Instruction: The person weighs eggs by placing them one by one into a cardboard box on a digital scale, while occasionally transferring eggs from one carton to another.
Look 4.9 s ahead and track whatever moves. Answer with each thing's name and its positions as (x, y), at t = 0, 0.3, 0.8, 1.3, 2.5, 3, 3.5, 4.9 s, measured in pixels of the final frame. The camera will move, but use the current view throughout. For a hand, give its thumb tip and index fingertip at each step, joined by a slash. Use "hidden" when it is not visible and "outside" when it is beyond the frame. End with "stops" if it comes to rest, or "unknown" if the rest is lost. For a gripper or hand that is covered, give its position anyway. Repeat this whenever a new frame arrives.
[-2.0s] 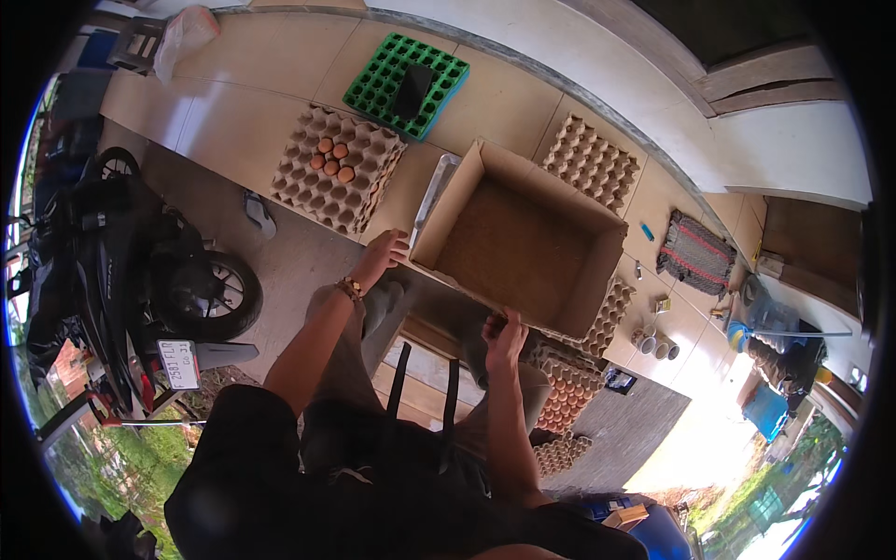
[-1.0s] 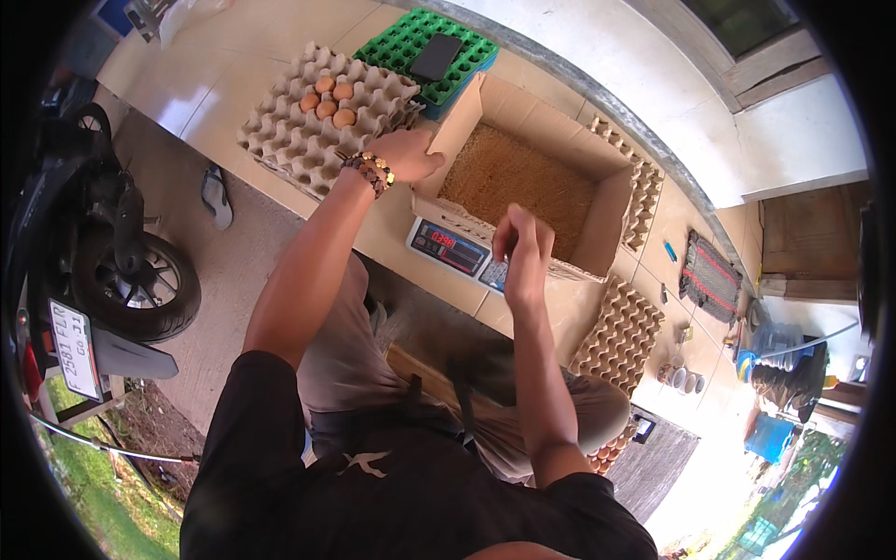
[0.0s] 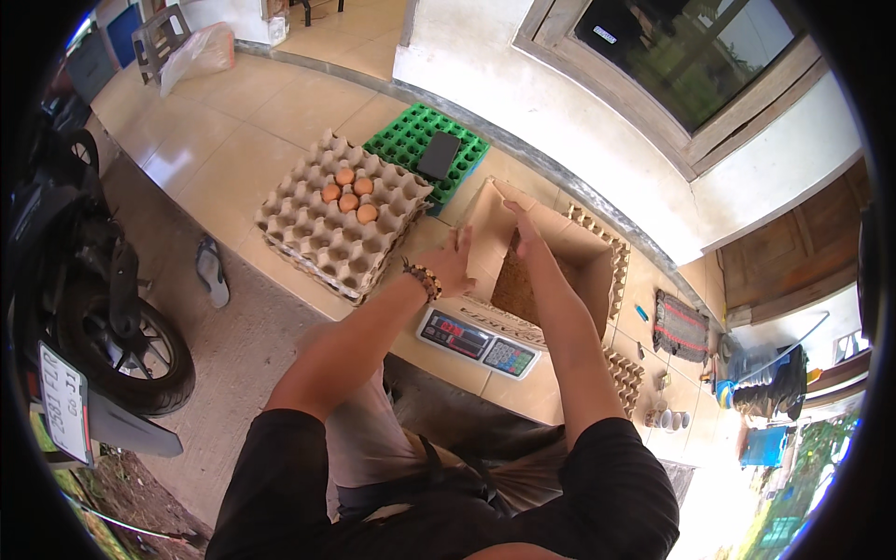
open cardboard box: (535, 269) (533, 272) (523, 265) (519, 269) stops
cardboard flap: (486, 238) (495, 227) (463, 205) (434, 212) (421, 215) (422, 212) (440, 220) (474, 203)
left hand: (472, 284)/(465, 225) (521, 260)/(472, 215) (447, 199)/(443, 206) (429, 206)/(433, 152) (459, 185)/(456, 172) (453, 195)/(446, 175) (463, 196)/(463, 192) (465, 200)/(454, 182)
right hand: (505, 200)/(499, 210) (530, 172)/(525, 181) (503, 177)/(499, 163) (478, 191)/(476, 180) (470, 193)/(470, 179) (465, 205)/(472, 177) (470, 204)/(474, 181) (462, 204)/(474, 179)

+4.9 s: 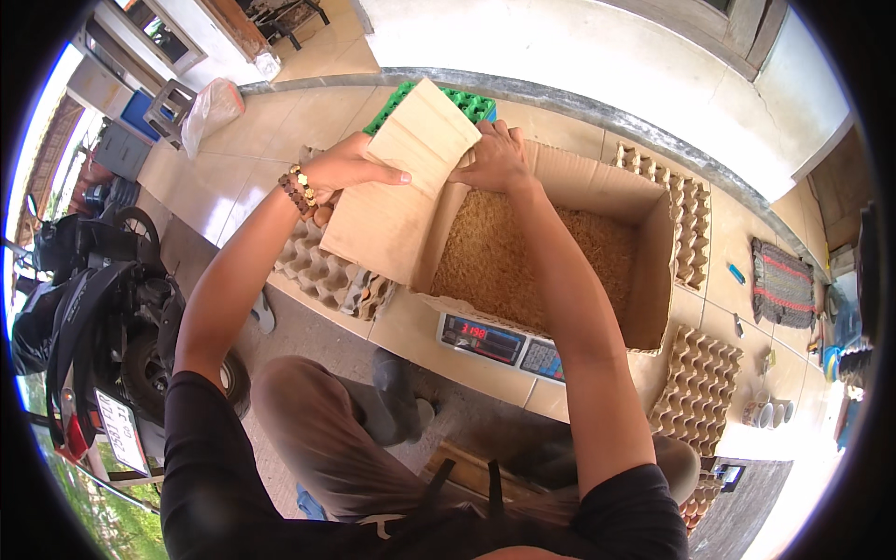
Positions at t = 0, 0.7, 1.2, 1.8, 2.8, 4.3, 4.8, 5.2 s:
cardboard flap: (400, 182) (400, 178) (400, 175) (411, 225) (418, 335) hidden hidden hidden
left hand: (411, 179)/(410, 160) (387, 201)/(380, 191) (384, 222)/(388, 196) (371, 250)/(374, 216) (368, 283)/(374, 265) (197, 327)/(214, 301) (322, 275)/(327, 252) (364, 287)/(359, 278)
right hand: (454, 179)/(468, 145) (455, 179)/(469, 151) (455, 177)/(465, 144) (456, 176)/(464, 144) (462, 173)/(470, 139) (587, 386)/(593, 373) (548, 408)/(559, 368) (545, 406)/(557, 367)

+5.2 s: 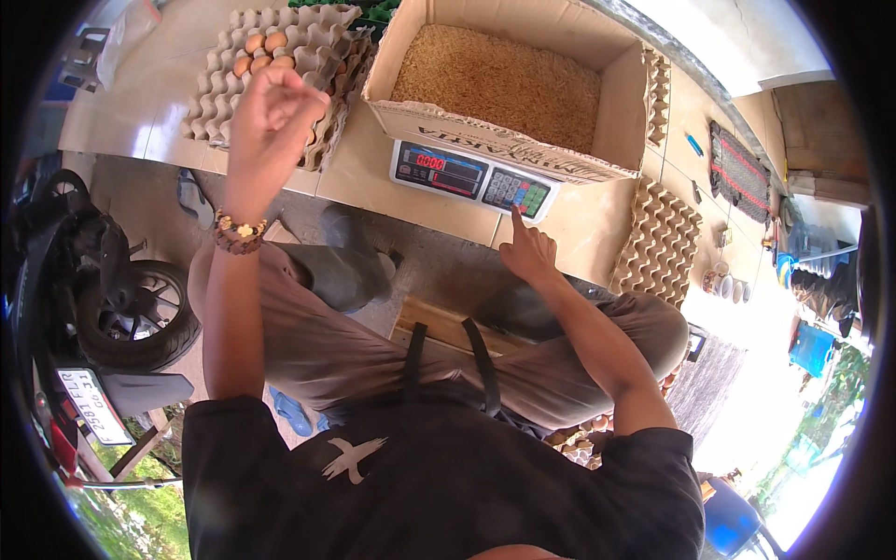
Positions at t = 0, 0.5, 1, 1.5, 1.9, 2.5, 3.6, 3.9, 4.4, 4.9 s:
open cardboard box: (507, 84) (507, 84) (507, 84) (507, 84) (507, 84) (507, 84) (507, 84) (507, 84) (521, 69) (528, 80)
digital scale: (475, 181) (475, 181) (475, 181) (490, 181) (490, 179) (512, 173) (495, 173) (487, 171) stops
left hand: (318, 100)/(310, 93) (422, 212)/(402, 196) (377, 189)/(348, 149) (402, 177)/(397, 153) (386, 164)/(383, 154) (414, 150)/(410, 139) (410, 163)/(420, 137) (400, 150)/(402, 128) (376, 77)/(392, 81) (385, 77)/(404, 76)
right hand: (510, 248)/(518, 206) (508, 249)/(516, 207) (511, 235)/(523, 201) (518, 202)/(538, 190) (518, 189)/(532, 182) (533, 193)/(552, 187) (546, 204)/(565, 185) (546, 199)/(557, 184) (624, 157)/(603, 141) (626, 172)/(610, 155)

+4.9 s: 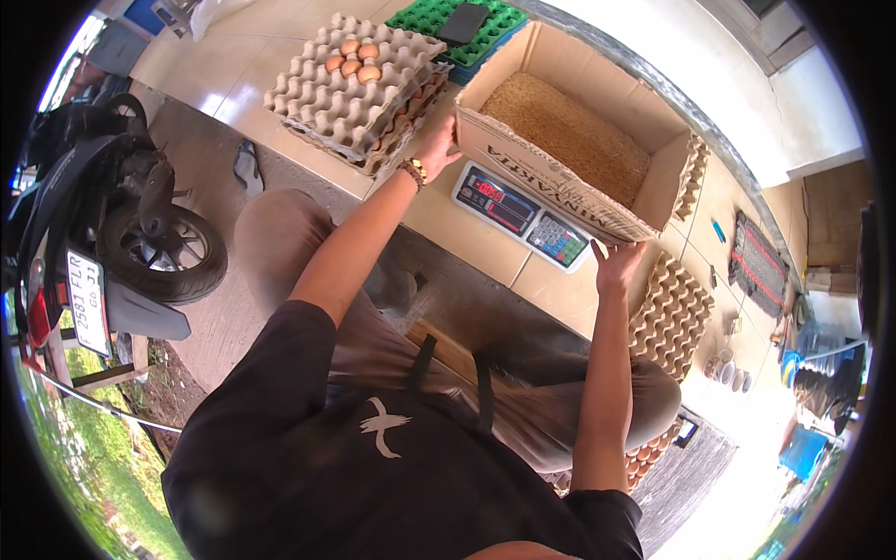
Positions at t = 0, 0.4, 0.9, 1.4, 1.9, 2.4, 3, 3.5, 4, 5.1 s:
pair of brown eggs: (360, 70) (360, 70) (357, 70) (354, 71) (357, 69) (413, 23) (564, 111) (585, 178) stops
brown egg: (333, 63) (333, 63) hidden hidden hidden hidden hidden (338, 65) (509, 43) hidden
left hand: (451, 110)/(466, 114) (449, 114)/(450, 130) (377, 77)/(367, 69) (377, 87)/(373, 70) (376, 70)/(360, 61) (411, 25)/(418, 26) (362, 22)/(360, 18) (344, 68)/(334, 62) (512, 55)/(518, 30) (378, 61)/(360, 53)
right hand: (646, 237)/(635, 222) (702, 267)/(694, 256) (693, 219)/(703, 212) (691, 175)/(695, 158) (694, 174)/(702, 162) (511, 63)/(488, 77) (569, 84)/(559, 97) (576, 186)/(581, 184) (584, 46)/(558, 55) (624, 179)/(623, 164)

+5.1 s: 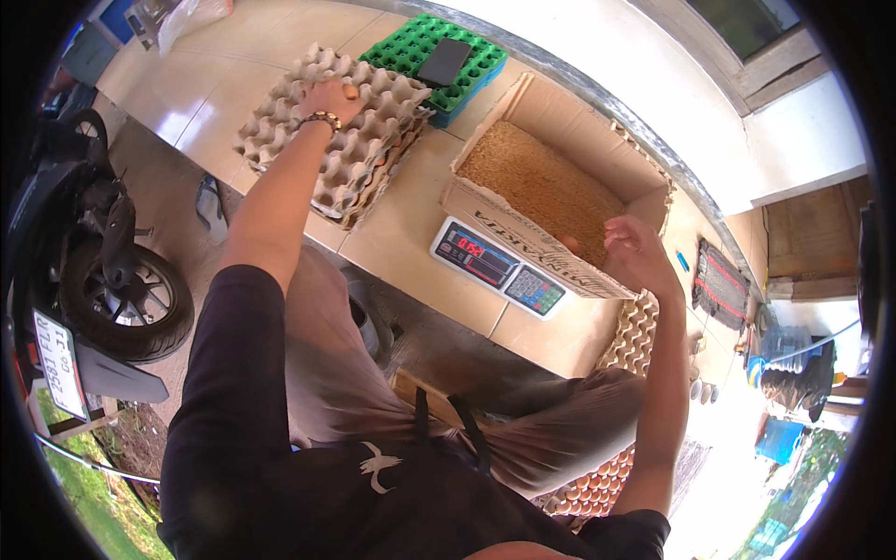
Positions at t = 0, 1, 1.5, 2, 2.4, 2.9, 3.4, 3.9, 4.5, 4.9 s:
paper egg tray: (333, 126) (333, 126) (333, 126) (333, 131) (333, 122) (211, 303) (280, 382) stops
pair of brown eggs: (342, 91) (570, 186) (551, 228) (539, 223) stops
pair of brown eggs: hidden hidden hidden hidden hidden (316, 182) (316, 182) (274, 179) (294, 167) (339, 117)
left hand: (360, 101)/(340, 89) (562, 205)/(549, 175) (555, 253)/(536, 223) (397, 98)/(365, 70) (360, 178)/(343, 122) (289, 355)/(239, 318) (328, 210)/(311, 187) (263, 170)/(271, 174) (313, 174)/(302, 174) (331, 95)/(343, 108)
right hand: (609, 243)/(609, 227) (670, 241)/(693, 225) (663, 239)/(684, 220) (664, 241)/(678, 222) (653, 217)/(664, 198) (661, 225)/(671, 207) (658, 221)/(666, 205) (661, 227)/(667, 211) (650, 227)/(650, 214) (661, 229)/(662, 215)

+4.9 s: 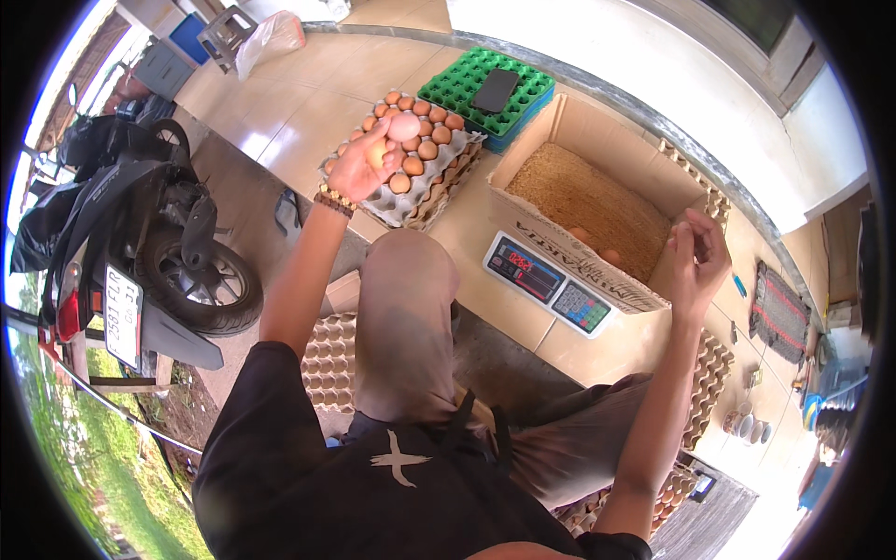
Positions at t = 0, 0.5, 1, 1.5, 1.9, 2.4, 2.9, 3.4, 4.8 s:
pair of brown eggs: (392, 137) (550, 207) (543, 216) hidden hidden hidden hidden hidden hidden
pair of brown eggs: (349, 177) (349, 177) (349, 177) (349, 177) (350, 177) (349, 176) (351, 176) (349, 178) (567, 215)
left hand: (384, 119)/(396, 130) (561, 216)/(541, 200) (558, 240)/(532, 228) (385, 124)/(388, 124) (365, 189)/(355, 175) (364, 187)/(355, 169) (365, 186)/(357, 171) (362, 187)/(357, 171) (571, 195)/(557, 190)

